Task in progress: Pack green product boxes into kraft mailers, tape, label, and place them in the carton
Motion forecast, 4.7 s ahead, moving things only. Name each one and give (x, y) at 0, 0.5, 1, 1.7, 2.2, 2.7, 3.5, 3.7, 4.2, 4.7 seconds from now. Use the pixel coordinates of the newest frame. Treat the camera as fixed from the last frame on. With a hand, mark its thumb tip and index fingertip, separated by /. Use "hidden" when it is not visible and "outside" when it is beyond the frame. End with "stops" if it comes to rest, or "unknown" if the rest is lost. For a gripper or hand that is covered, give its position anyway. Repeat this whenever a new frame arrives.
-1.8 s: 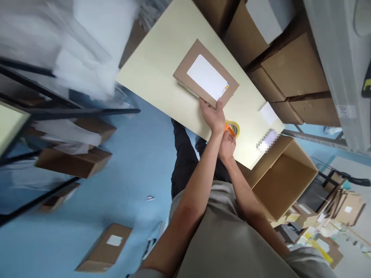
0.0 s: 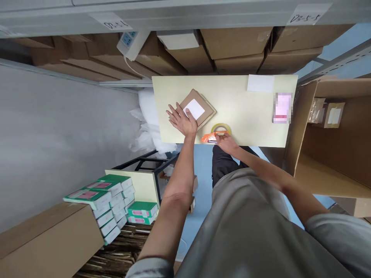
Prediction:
small kraft mailer box: (197, 110) (199, 111) (184, 119) (189, 123) stops
orange tape dispenser with yellow tape: (216, 134) (229, 100) (217, 125) (229, 119) (228, 120) (229, 108) (219, 121) (216, 118) (217, 108) (225, 104)
left hand: (187, 108)/(177, 102) (191, 108)/(183, 101) (206, 113)/(190, 103) (212, 125)/(201, 110) (211, 127)/(201, 111) (210, 131)/(203, 114) (201, 126)/(206, 126) (201, 125)/(204, 124) (201, 124)/(205, 121) (192, 123)/(198, 116)
right hand: (221, 139)/(217, 134) (233, 108)/(231, 103) (219, 131)/(215, 128) (227, 127)/(228, 121) (228, 130)/(231, 121) (221, 116)/(227, 109) (215, 126)/(224, 126) (214, 124)/(222, 123) (216, 117)/(224, 110) (223, 114)/(225, 105)

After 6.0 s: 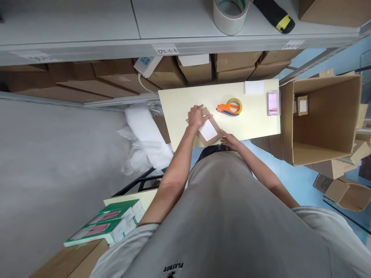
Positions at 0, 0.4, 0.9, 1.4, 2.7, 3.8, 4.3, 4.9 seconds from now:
small kraft mailer box: (208, 129) (212, 124) (213, 128) (213, 131) (215, 125) stops
white shipping label: (254, 87) (254, 87) (254, 87) (254, 87) (249, 90) (244, 82) (237, 89) (238, 90)
left hand: (212, 115)/(205, 107) (203, 127)/(196, 118) (200, 127)/(202, 127) (201, 142)/(199, 132) (245, 90)/(242, 88) unknown

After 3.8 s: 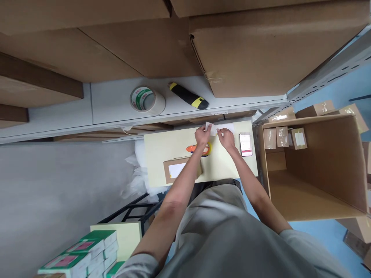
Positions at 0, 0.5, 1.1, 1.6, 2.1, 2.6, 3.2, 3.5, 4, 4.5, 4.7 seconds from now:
white shipping label: (212, 129) (210, 132) (207, 136) (182, 174) (135, 207) (58, 250) (35, 253) (29, 252) (40, 254) (108, 204) (94, 220)
label backing paper: hidden hidden hidden hidden hidden hidden hidden hidden hidden (149, 200) (125, 189)
right hand: (217, 129)/(215, 134) (216, 126)/(220, 129) (216, 127)/(221, 130) (195, 161)/(201, 163) (138, 218)/(161, 207) (76, 256)/(106, 233) (53, 259)/(88, 237) (43, 258)/(81, 236) (60, 245)/(83, 236) (149, 204)/(154, 202) (124, 188)/(127, 188)

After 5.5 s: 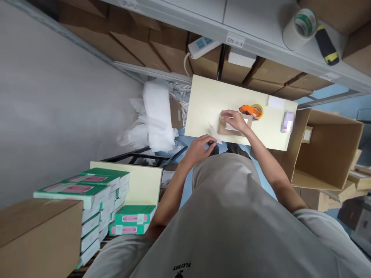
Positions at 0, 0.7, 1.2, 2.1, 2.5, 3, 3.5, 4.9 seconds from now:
white shipping label: (215, 134) (245, 131) (263, 119) (249, 128) (250, 128) (257, 126) (261, 124) (236, 124)
left hand: (215, 143)/(217, 144) (240, 138)/(244, 138) (233, 134)/(234, 133) (236, 132)/(233, 131) (237, 130)/(232, 131) (239, 131)/(238, 132) (247, 129)/(243, 132) (226, 122)/(225, 123)
right hand: (220, 118)/(219, 116) (245, 127)/(246, 128) (262, 130)/(261, 131) (266, 134)/(264, 137) (265, 135)/(264, 137) (275, 132)/(274, 135) (279, 129)/(278, 132) (246, 126)/(245, 127)

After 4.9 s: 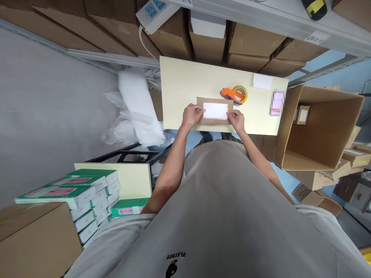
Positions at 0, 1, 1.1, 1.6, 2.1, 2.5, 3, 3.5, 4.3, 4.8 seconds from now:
small kraft mailer box: (214, 110) (214, 110) (214, 110) (214, 110) (214, 110) (214, 110) (214, 113) (239, 134) (327, 134) (298, 142)
white shipping label: (216, 111) (215, 112) (215, 112) (214, 111) (214, 111) (213, 112) (215, 111) (261, 120) (326, 132) (309, 127)
left hand: (204, 110)/(204, 112) (203, 111)/(203, 113) (203, 111)/(203, 113) (202, 111)/(203, 113) (201, 111)/(199, 114) (198, 114)/(196, 114) (203, 122)/(201, 120) (226, 135)/(224, 129) (315, 139)/(315, 127) (294, 141)/(293, 139)
right hand: (228, 113)/(227, 114) (226, 114)/(227, 116) (226, 114)/(226, 113) (206, 121)/(209, 106) (203, 125)/(202, 108) (216, 130)/(211, 116) unknown

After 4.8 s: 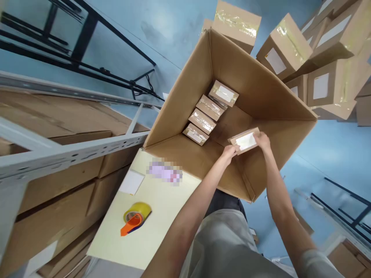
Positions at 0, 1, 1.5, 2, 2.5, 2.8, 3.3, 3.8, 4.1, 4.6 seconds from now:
small kraft mailer box: (245, 141) (229, 115) (226, 139) (224, 144) (212, 141) (212, 141) hidden hidden hidden hidden
orange tape dispenser with yellow tape: (136, 219) (136, 219) (136, 219) (136, 219) (136, 219) (136, 219) (130, 220) outside outside outside
white shipping label: (223, 134) (225, 109) (224, 134) (224, 138) hidden hidden hidden hidden hidden hidden
left hand: (241, 146)/(238, 145) (225, 123)/(224, 123) (223, 141)/(221, 142) (222, 144)/(216, 141) (226, 148)/(228, 147) (175, 203)/(180, 198) outside outside outside outside
right hand: (253, 134)/(255, 135) (234, 111)/(237, 106) (232, 137)/(234, 136) (230, 147)/(230, 148) (221, 155)/(224, 157) (182, 173)/(188, 165) (137, 237)/(128, 232) outside outside outside

